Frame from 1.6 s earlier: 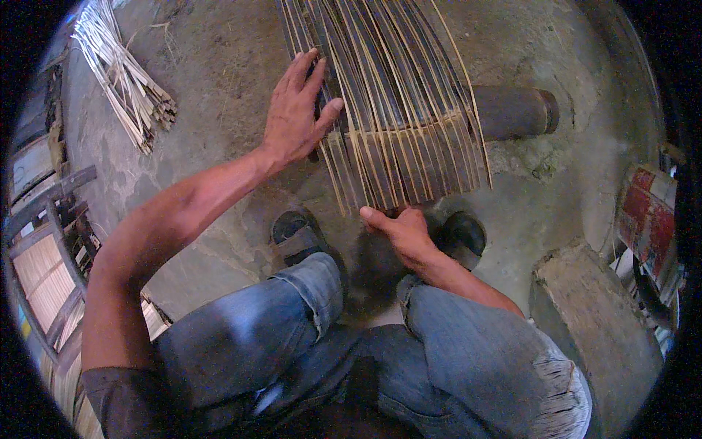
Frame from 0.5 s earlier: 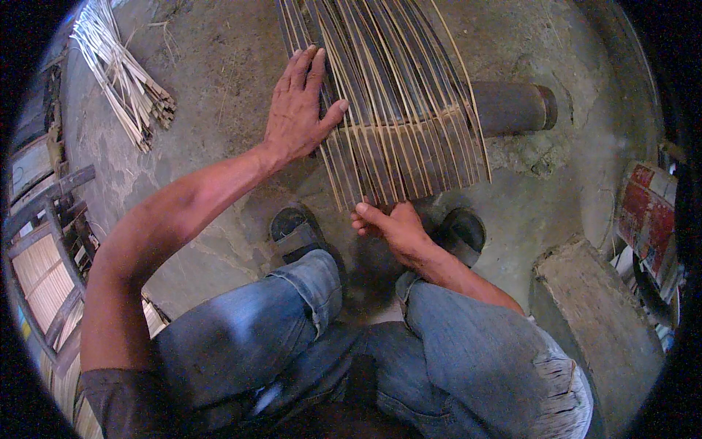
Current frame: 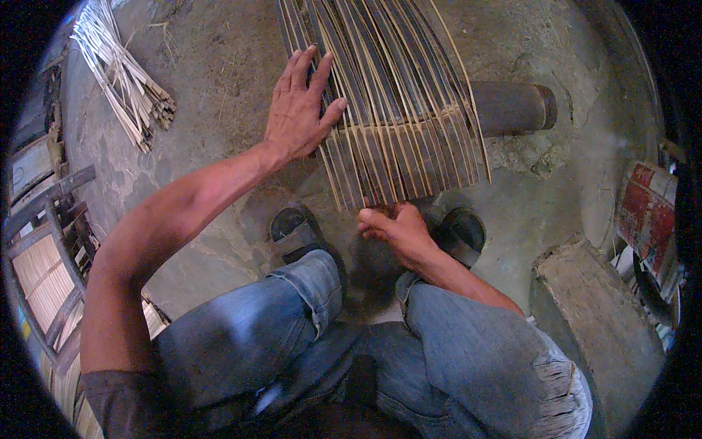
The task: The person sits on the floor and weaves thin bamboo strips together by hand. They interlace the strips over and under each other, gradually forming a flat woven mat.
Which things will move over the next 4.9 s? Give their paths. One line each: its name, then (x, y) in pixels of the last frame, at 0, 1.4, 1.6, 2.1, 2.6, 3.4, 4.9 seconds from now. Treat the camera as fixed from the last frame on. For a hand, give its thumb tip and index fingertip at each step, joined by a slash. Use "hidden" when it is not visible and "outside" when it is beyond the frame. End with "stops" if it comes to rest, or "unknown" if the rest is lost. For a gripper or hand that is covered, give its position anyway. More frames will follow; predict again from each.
long thin bamboo strip: (471, 86) (471, 86) (471, 86) (471, 86) (471, 86) (465, 91) (282, 126)
left hand: (344, 100)/(327, 54) (355, 112)/(367, 68) (354, 112)/(367, 68) (353, 112)/(366, 68) (374, 117)/(394, 69) (427, 143)/(458, 100) (299, 70)/(294, 66)
right hand: (362, 214)/(362, 213) (395, 204)/(391, 205) (395, 204)/(390, 203) (387, 203)/(382, 202) (461, 196)/(464, 185) (484, 177)/(483, 166) (351, 242)/(348, 232)

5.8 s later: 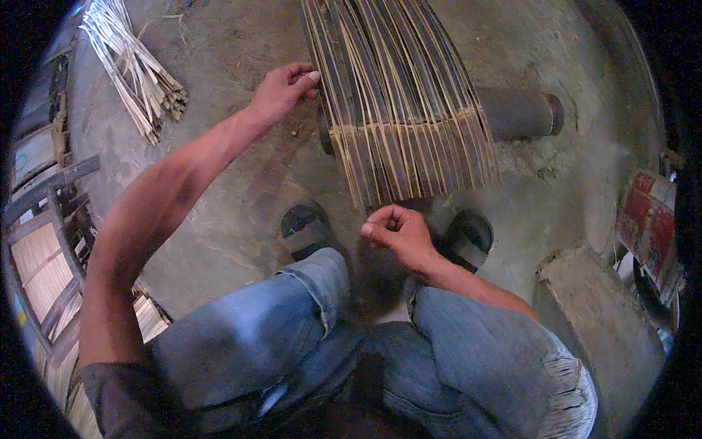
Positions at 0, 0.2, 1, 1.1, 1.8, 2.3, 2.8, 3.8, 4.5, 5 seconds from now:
left hand: (318, 74)/(316, 71) (327, 79)/(319, 71) (332, 83)/(328, 76) (333, 81)/(328, 75) (335, 82)/(327, 77) (336, 80)/(326, 73) (336, 81)/(327, 76) (334, 80)/(327, 72) (325, 73)/(302, 41) unknown
right hand: (364, 230)/(367, 226) (367, 220)/(375, 217) (361, 213)/(368, 210) (361, 213)/(370, 209) (370, 207)/(372, 205) (369, 211)/(370, 209) (369, 209)/(368, 210) (377, 206)/(373, 208) (415, 207)/(410, 202) (419, 200)/(410, 202)

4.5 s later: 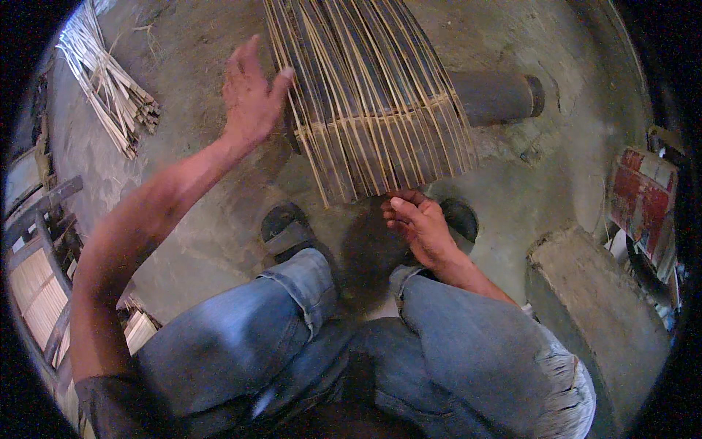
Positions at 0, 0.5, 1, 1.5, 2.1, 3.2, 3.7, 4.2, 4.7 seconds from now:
right hand: (393, 201)/(388, 195) (396, 193)/(388, 196) (397, 193)/(394, 194) (425, 189)/(419, 189) (420, 187)/(416, 188) (449, 179)/(448, 179) (458, 180)/(451, 180) (462, 179)/(457, 179) (468, 171)/(468, 170)

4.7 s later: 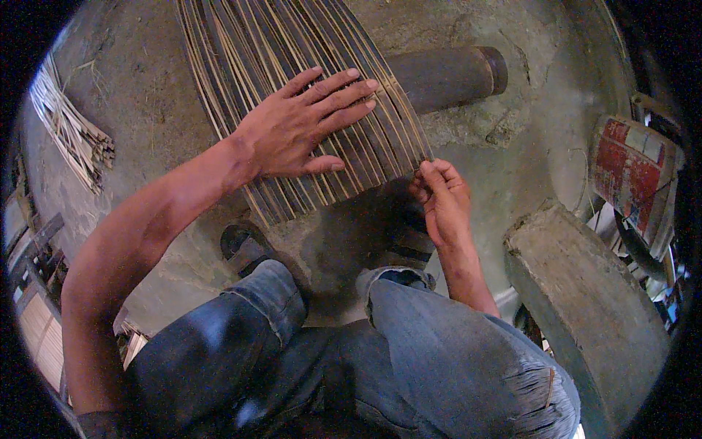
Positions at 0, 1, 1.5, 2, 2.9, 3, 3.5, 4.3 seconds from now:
right hand: (424, 165)/(425, 163) (430, 167)/(425, 165) (434, 167)/(427, 165) (427, 164)/(425, 166) (424, 38)/(411, 12) (417, 31)/(405, 9) (493, 100)/(477, 56) (600, 240)/(597, 188)

